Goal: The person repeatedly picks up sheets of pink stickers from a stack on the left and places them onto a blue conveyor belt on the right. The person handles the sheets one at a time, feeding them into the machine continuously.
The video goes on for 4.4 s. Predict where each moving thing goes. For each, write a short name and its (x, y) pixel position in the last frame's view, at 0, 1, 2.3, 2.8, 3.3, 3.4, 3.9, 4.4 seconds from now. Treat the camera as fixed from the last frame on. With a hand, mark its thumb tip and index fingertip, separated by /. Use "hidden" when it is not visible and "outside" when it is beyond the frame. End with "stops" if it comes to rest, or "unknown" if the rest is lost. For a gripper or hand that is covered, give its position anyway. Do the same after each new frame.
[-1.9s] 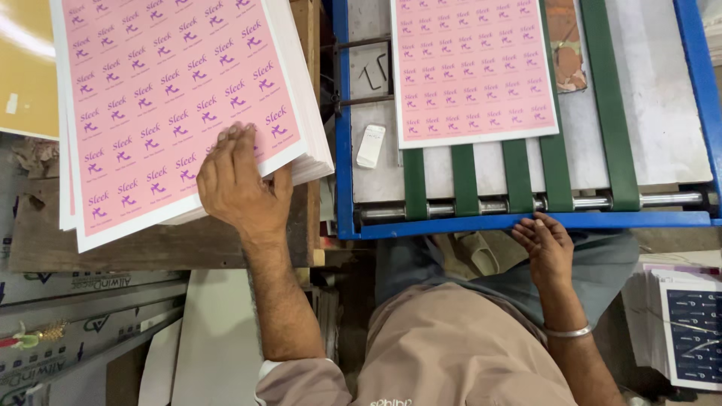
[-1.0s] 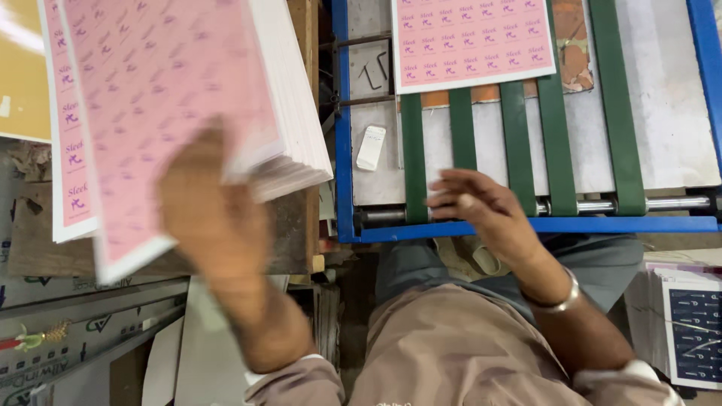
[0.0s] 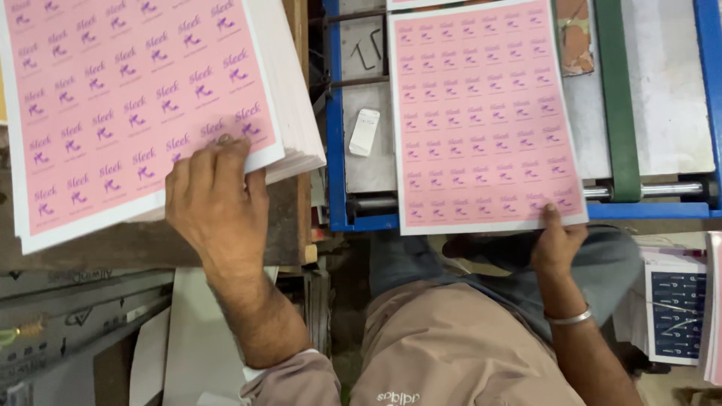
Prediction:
pink sticker sheet: (483, 115) (450, 46) (450, 46) (450, 46) hidden hidden hidden hidden
pink sticker sheet: (133, 85) (131, 95) (490, 67) (475, 124) (472, 101) (473, 92) (465, 52) (465, 52)
left hand: (253, 165)/(243, 149) (262, 192)/(244, 169) (250, 165)/(230, 143) (230, 156)/(215, 143) (239, 157)/(214, 149) (238, 157)/(215, 151) (248, 162)/(217, 150) (206, 172)/(200, 146)
right hand: (549, 203)/(554, 193) (539, 175)/(531, 171) (554, 153)/(570, 134) (534, 223)/(541, 213) (526, 193)/(533, 182) (528, 184)/(539, 172) (530, 176)/(522, 171) (514, 182)/(506, 175)

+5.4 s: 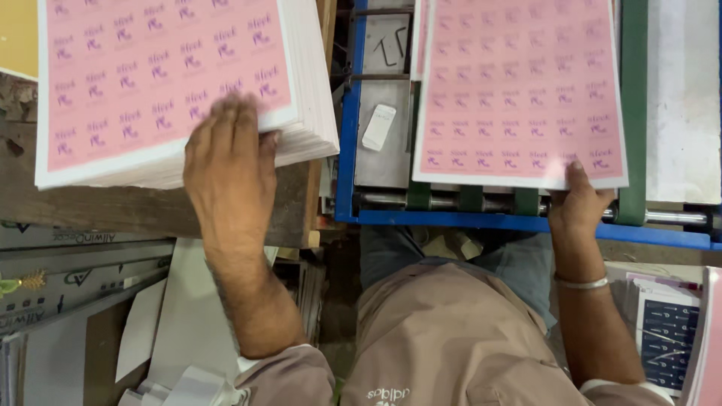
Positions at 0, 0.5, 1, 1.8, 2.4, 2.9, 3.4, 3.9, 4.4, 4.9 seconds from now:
pink sticker sheet: (519, 70) (519, 143) (537, 145) (541, 64) (541, 64) (541, 64) (541, 64) (541, 64) hidden hidden
pink sticker sheet: (164, 56) (185, 68) (187, 61) (185, 59) (173, 51) (163, 55) (134, 71) (388, 63) (508, 108) (494, 78)
pink sticker sheet: hidden hidden hidden hidden hidden hidden (256, 82) (256, 82) (175, 57) (160, 46)
left hand: (276, 131)/(250, 101) (271, 136)/(251, 110) (268, 135)/(253, 120) (265, 138)/(251, 121) (259, 137)/(248, 126) (252, 136)/(240, 126) (205, 125)/(203, 102) (418, 251)/(394, 202) (268, 148)/(257, 122) (254, 149)/(241, 143)
right hand: (574, 163)/(591, 149) (548, 243)/(559, 230) (548, 227)/(556, 217) (558, 212)/(550, 205) (548, 229)/(542, 220) (546, 232)/(540, 222) (518, 214)/(505, 203) (500, 148)/(508, 121) (552, 202)/(568, 190) (538, 165)/(541, 158)

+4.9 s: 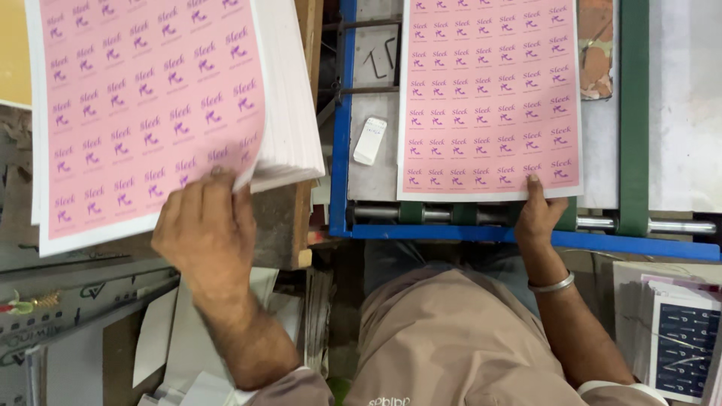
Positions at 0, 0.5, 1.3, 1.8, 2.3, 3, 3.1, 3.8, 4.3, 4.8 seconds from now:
pink sticker sheet: (491, 85) outside outside outside outside outside outside hidden hidden hidden
pink sticker sheet: (149, 96) outside outside outside outside outside (239, 56) (453, 66) (478, 34) (432, 35)
pink sticker sheet: hidden hidden hidden hidden hidden (48, 121) (48, 121) (48, 121) (90, 133) (74, 151)
left hand: (244, 182)/(230, 178) (241, 189)/(231, 136) (290, 43)/(278, 21) (316, 69)/(296, 48) (328, 83)/(299, 60) (395, 151)/(366, 107) (419, 183)/(395, 137) (267, 340)/(235, 318) (188, 265)/(180, 242) (193, 285)/(178, 243)
right hand: (533, 175)/(537, 168) (522, 186)/(510, 183) outside unknown

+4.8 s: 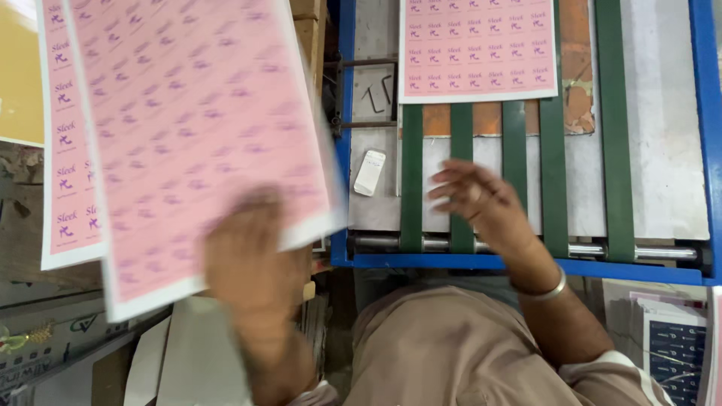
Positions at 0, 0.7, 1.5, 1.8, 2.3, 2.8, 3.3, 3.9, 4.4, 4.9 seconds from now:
pink sticker sheet: (197, 124) (509, 74) (488, 83) (477, 57) (477, 57) (477, 57) (477, 57) hidden hidden hidden
pink sticker sheet: (68, 147) (166, 121) (179, 128) (176, 131) (206, 133) (432, 96) (490, 133) (489, 92) (486, 63) (486, 63)
pink sticker sheet: hidden hidden hidden hidden (67, 153) (67, 153) (178, 126) (185, 128) (181, 128) (185, 214)
left hand: (293, 237)/(286, 199) (290, 211)/(268, 178) (274, 213)/(260, 196) (273, 213)/(249, 195) (301, 223)/(291, 178) (336, 221)/(297, 177) (269, 202)/(258, 179) (287, 201)/(263, 183) (265, 222)/(258, 183) (411, 244)/(403, 195)
right hand: (476, 188)/(454, 168) (568, 163)/(585, 155) (550, 155)/(563, 156) (544, 160)/(539, 158) (474, 200)/(455, 176) (529, 161)/(539, 143) (555, 221)/(566, 211) (542, 177)/(549, 171) (529, 191)/(531, 181) (450, 232)/(426, 192)

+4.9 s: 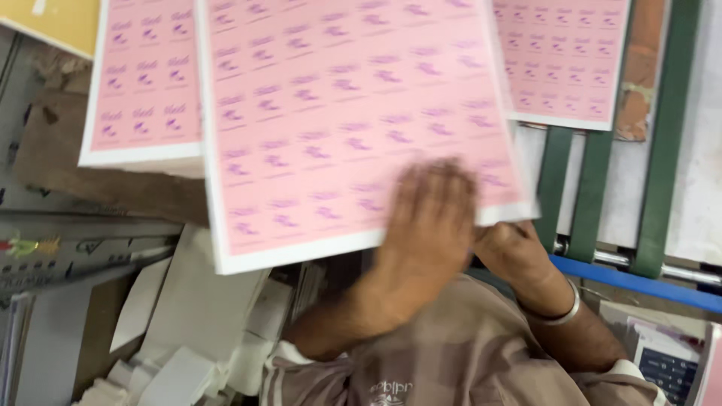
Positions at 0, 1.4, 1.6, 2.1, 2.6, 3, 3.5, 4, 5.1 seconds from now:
pink sticker sheet: (355, 101) (568, 95) (564, 83) (624, 44) (624, 44) (624, 44) (624, 44) hidden hidden
pink sticker sheet: (144, 68) (244, 55) (244, 64) (235, 54) (374, 100) (497, 94) (542, 141) (565, 127) (681, 121)
pink sticker sheet: hidden hidden hidden hidden hidden hidden hidden (575, 129) outside
left hand: (453, 223)/(458, 170) (308, 155)/(304, 133) (316, 157)/(306, 136) (286, 165)/(287, 129) (479, 242)/(473, 188) (351, 167)/(326, 119) (317, 148)/(294, 107) (522, 254)/(535, 224) (568, 262)/(567, 251)
right hand: (495, 218)/(472, 175) (571, 207)/(585, 203) (571, 184)/(585, 184) (557, 192)/(557, 184) (486, 204)/(469, 178) (581, 176)/(591, 163) (582, 254)/(595, 240) (588, 240)/(593, 229) (601, 188)/(593, 180)

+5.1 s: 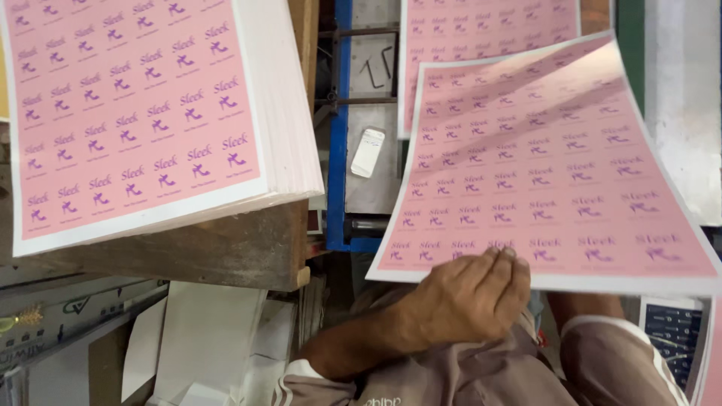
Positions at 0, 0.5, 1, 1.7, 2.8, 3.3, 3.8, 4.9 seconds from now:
pink sticker sheet: (530, 164) (483, 106) (488, 113) (492, 82) (473, 38) (473, 38) hidden hidden
pink sticker sheet: (126, 90) (126, 90) (126, 90) (126, 90) (102, 115) (369, 91) (513, 82) (492, 50)
pink sticker sheet: hidden hidden hidden hidden (217, 131) (217, 131) (131, 120) (144, 111)
left hand: (521, 270)/(517, 258) (499, 236)/(498, 223) (495, 232)/(496, 220) (280, 209)/(231, 172) (178, 196)/(169, 192) (397, 278)/(377, 240) (246, 196)/(240, 174) (259, 214)/(246, 183)
right hand: (571, 168)/(564, 161) (587, 138)/(581, 127) (551, 235)/(539, 205) (531, 183)/(559, 166) (491, 179)/(477, 163) (498, 141)/(501, 109) (573, 175)/(587, 160) (551, 154)/(546, 149)

